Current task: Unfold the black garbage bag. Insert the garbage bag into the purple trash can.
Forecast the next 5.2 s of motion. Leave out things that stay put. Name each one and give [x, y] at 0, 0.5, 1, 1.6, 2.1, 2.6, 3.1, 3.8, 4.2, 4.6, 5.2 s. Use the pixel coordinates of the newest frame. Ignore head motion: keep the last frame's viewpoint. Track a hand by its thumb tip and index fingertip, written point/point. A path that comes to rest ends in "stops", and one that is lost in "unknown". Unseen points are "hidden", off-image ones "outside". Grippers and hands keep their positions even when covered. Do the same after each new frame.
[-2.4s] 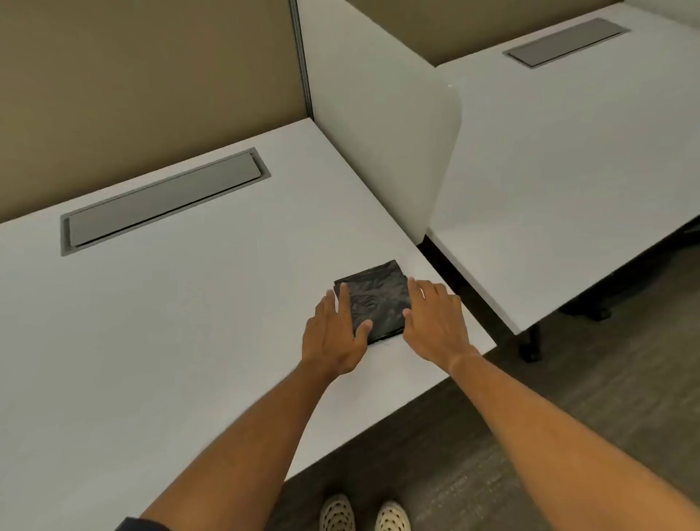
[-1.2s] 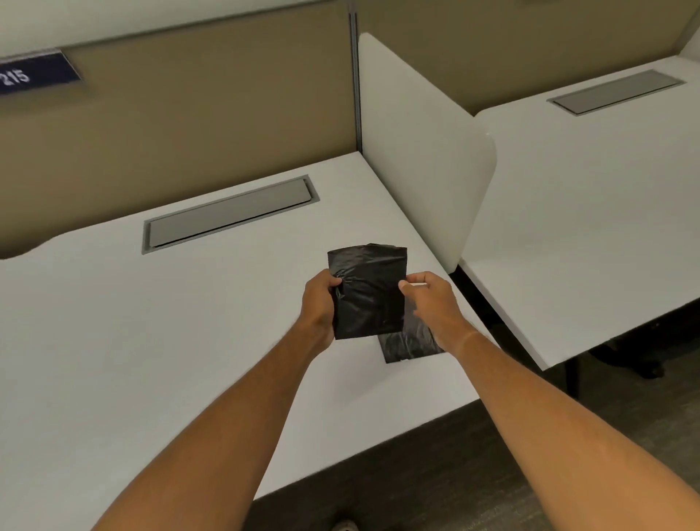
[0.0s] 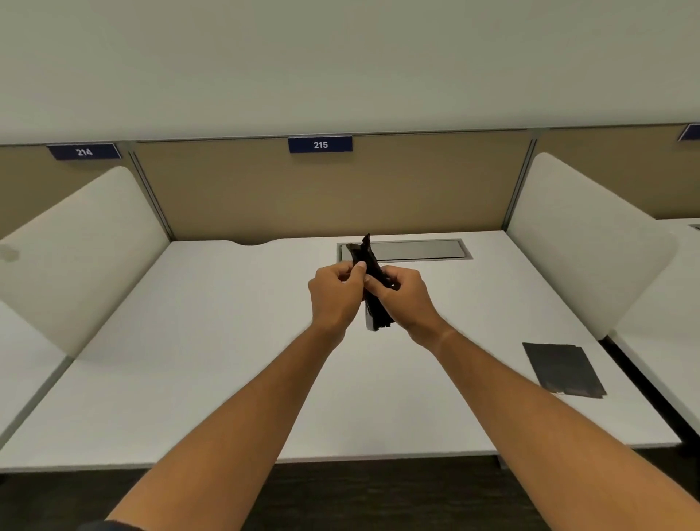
black garbage bag: [372, 285] [368, 278] [377, 289] [394, 292] [377, 323] [379, 319] [359, 324] [315, 324] [317, 313] [305, 316] [222, 383]
left hand: [359, 265]/[369, 275] [294, 267]/[298, 286] [360, 263]/[360, 260] [380, 270]/[387, 265] [284, 273]/[289, 273] [239, 288]/[232, 282] [358, 228]/[356, 247] [277, 246]/[272, 239] [270, 233]/[274, 246] [264, 225]/[267, 237] [67, 336]/[67, 337]
right hand: [365, 273]/[364, 280] [430, 256]/[425, 266] [396, 255]/[389, 271] [396, 261]/[384, 275] [470, 245]/[459, 263] [449, 224]/[437, 236] [347, 249]/[365, 257] [358, 233]/[336, 229] [381, 250]/[365, 236] [322, 285]/[345, 289] [335, 316]/[332, 312]

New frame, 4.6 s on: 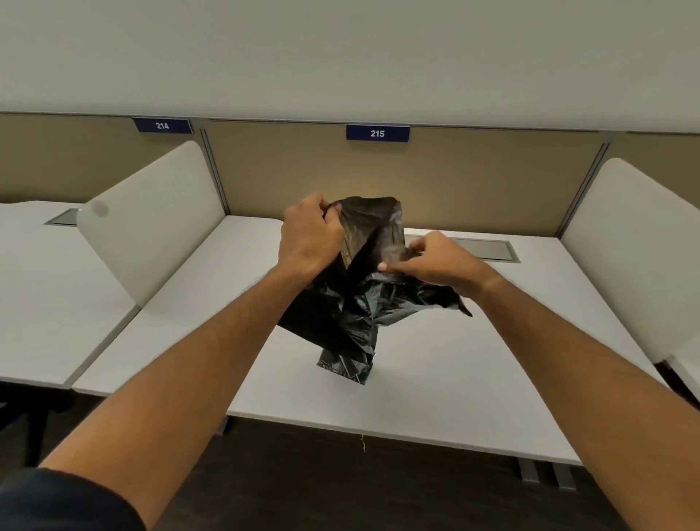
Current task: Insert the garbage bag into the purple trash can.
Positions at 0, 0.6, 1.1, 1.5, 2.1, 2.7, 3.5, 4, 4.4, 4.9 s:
black garbage bag: [361, 290] [283, 339] [144, 468] outside outside outside outside outside outside outside
left hand: [334, 201]/[335, 213] [171, 275]/[168, 278] outside outside outside outside outside outside outside outside
right hand: [381, 262]/[400, 270] [387, 294]/[384, 290] [239, 377]/[234, 381] [152, 496]/[144, 506] outside [196, 526]/outside outside outside outside outside

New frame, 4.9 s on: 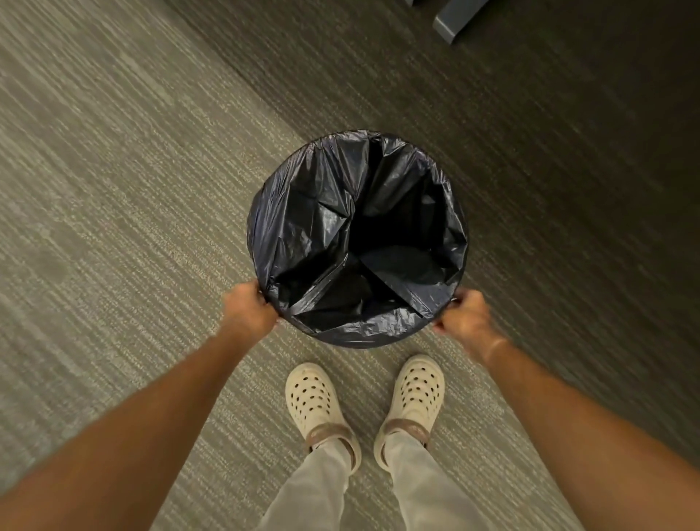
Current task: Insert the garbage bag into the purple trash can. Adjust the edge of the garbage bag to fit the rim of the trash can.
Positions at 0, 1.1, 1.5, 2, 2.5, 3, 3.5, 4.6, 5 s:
left hand: [280, 301]/[271, 299] [340, 289]/[341, 253] [341, 295]/[335, 252] [343, 283]/[332, 263] [349, 263]/[346, 225] [350, 289]/[340, 245] [353, 296]/[339, 266] [362, 268]/[356, 227] [299, 205]/[289, 165]
right hand: [436, 312]/[434, 301] [359, 259]/[365, 247] [357, 269]/[360, 256] [355, 255]/[361, 242] [357, 298]/[360, 269] [376, 278]/[365, 236] [353, 272]/[349, 236] [359, 262]/[361, 211] [412, 189]/[419, 150]

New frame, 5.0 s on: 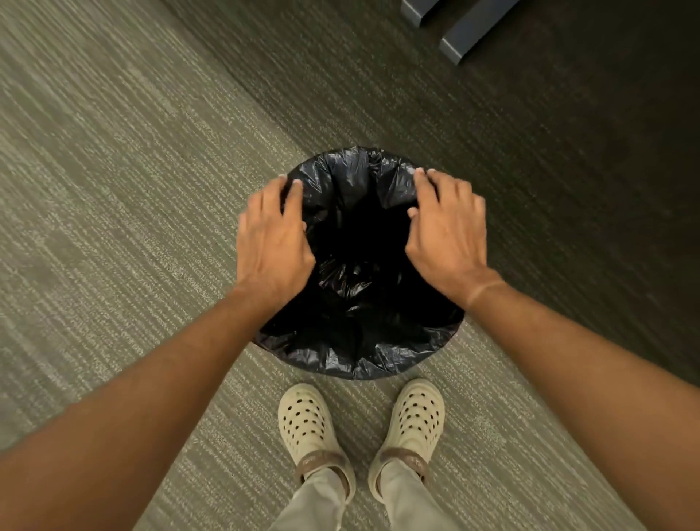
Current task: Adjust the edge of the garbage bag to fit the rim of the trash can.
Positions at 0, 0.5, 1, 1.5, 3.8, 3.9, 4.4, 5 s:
left hand: [297, 225]/[289, 183] [258, 201]/[266, 216] [241, 214]/[253, 222] [240, 252]/[243, 250] [317, 342]/[311, 351] [322, 351]/[309, 346] [316, 347]/[309, 333] [238, 278]/[248, 288]
right hand: [416, 212]/[424, 173] [450, 181]/[438, 208] [465, 190]/[446, 214] [485, 224]/[458, 246] [412, 338]/[395, 354] [399, 331]/[394, 335] [413, 333]/[411, 329] [495, 280]/[452, 293]

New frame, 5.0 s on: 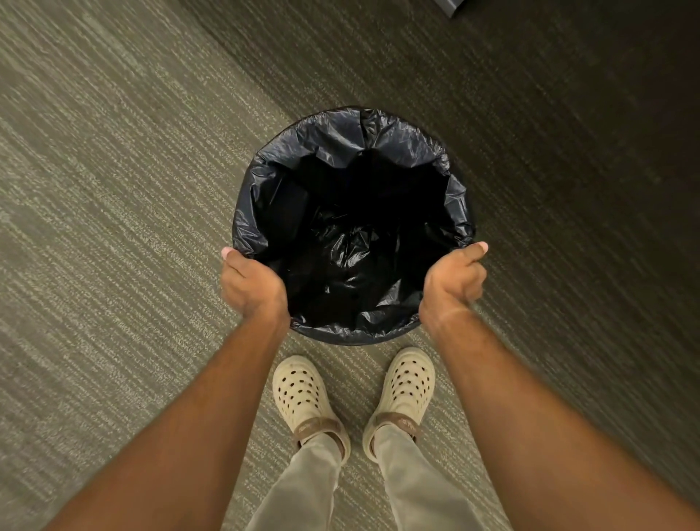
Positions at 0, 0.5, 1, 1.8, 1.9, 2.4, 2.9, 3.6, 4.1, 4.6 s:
black garbage bag: [354, 226] [352, 227] [352, 228] [351, 238] [351, 238] [354, 232] [361, 221] [461, 74] outside outside
purple trash can: [354, 228] [354, 228] [354, 228] [354, 228] [354, 228] [354, 228] [363, 219] [480, 48] outside outside
left hand: [224, 251]/[235, 262] [256, 179]/[238, 156] [256, 168]/[244, 171] [330, 123]/[317, 122] [329, 123]/[316, 121] [280, 222]/[261, 172] [236, 224]/[247, 196] [329, 32]/[339, 13] outside outside
right hand: [489, 248]/[445, 262] [438, 170]/[457, 154] [440, 154]/[454, 165] [340, 105]/[364, 111] [341, 105]/[365, 110] [434, 203]/[451, 157] [462, 241]/[467, 224] [557, 118]/[555, 111] [600, 43]/[598, 50] [595, 41]/[596, 43]

